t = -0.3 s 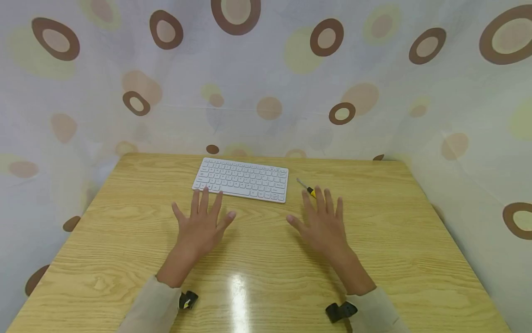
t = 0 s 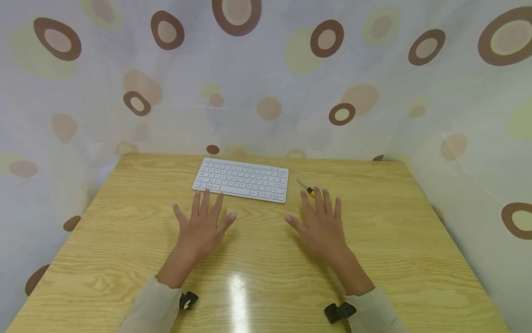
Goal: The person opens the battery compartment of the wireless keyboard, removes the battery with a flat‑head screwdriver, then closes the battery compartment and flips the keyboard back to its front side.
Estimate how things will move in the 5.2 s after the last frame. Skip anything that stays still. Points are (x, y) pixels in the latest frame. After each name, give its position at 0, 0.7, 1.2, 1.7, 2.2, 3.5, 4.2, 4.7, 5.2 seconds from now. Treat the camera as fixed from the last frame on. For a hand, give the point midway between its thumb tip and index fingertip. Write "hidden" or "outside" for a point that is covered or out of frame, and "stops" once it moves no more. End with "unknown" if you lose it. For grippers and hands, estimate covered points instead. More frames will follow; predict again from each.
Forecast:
white wireless keyboard: (241, 179) (241, 179) (241, 179) (242, 180) (243, 179) (247, 194) (254, 207) (261, 216) (263, 219)
right hand: (300, 202) (301, 192) (290, 189) (287, 187) (287, 186) (295, 196) (304, 208) (312, 216) (316, 221)

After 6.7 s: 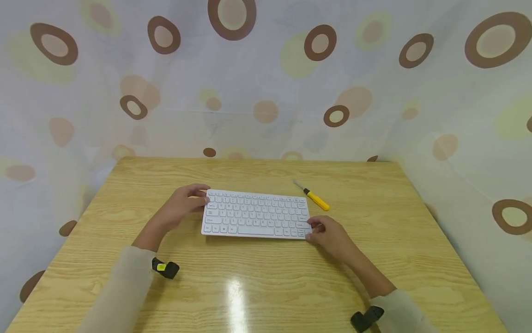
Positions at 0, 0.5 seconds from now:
white wireless keyboard: (257, 215) (249, 205)
left hand: (217, 193) (212, 178)

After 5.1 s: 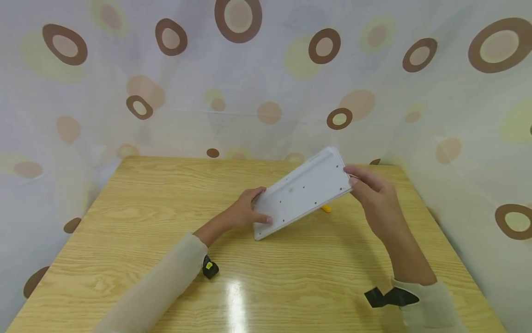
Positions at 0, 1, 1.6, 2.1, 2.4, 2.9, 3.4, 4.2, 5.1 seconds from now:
white wireless keyboard: (301, 193) (266, 214) (263, 217) stops
small white battery cover: (322, 157) (295, 195) (292, 199) stops
left hand: (275, 201) (247, 209) (244, 211) (245, 211) (248, 207) (268, 196) (287, 196) (298, 199) (299, 201)
right hand: (349, 175) (318, 215) (314, 220) (315, 219) (314, 212) (311, 201) stops

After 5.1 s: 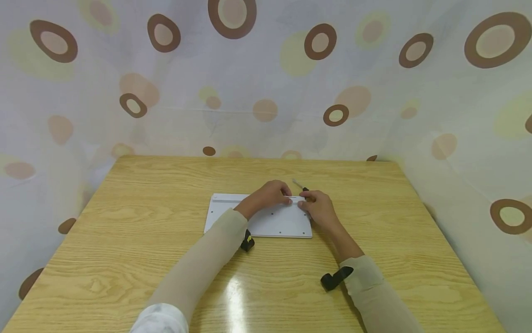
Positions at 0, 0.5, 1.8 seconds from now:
small white battery cover: (293, 198) (293, 198) (226, 180)
left hand: (296, 198) (296, 197) (234, 179)

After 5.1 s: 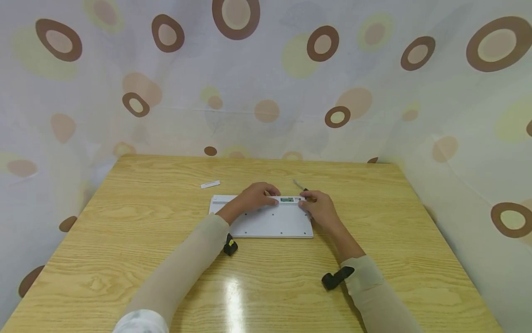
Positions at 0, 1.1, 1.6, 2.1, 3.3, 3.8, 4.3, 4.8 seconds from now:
yellow-handled screwdriver: (306, 190) (312, 195) (316, 189) (318, 185) (305, 187) (301, 185) (315, 188) (318, 196)
right hand: (306, 196) (326, 200) (330, 186) (332, 176) (313, 171) (306, 172) (328, 173) (335, 188)

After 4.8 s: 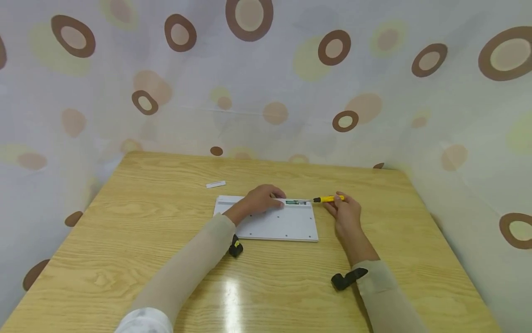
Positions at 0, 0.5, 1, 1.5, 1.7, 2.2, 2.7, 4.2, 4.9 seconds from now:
yellow-handled screwdriver: (323, 199) (323, 198) (328, 197) (325, 198) (325, 201) (325, 212) (344, 207) (371, 215) hidden
right hand: (341, 192) (340, 192) (345, 190) (341, 190) (338, 197) (336, 214) (351, 212) (375, 220) (347, 203)

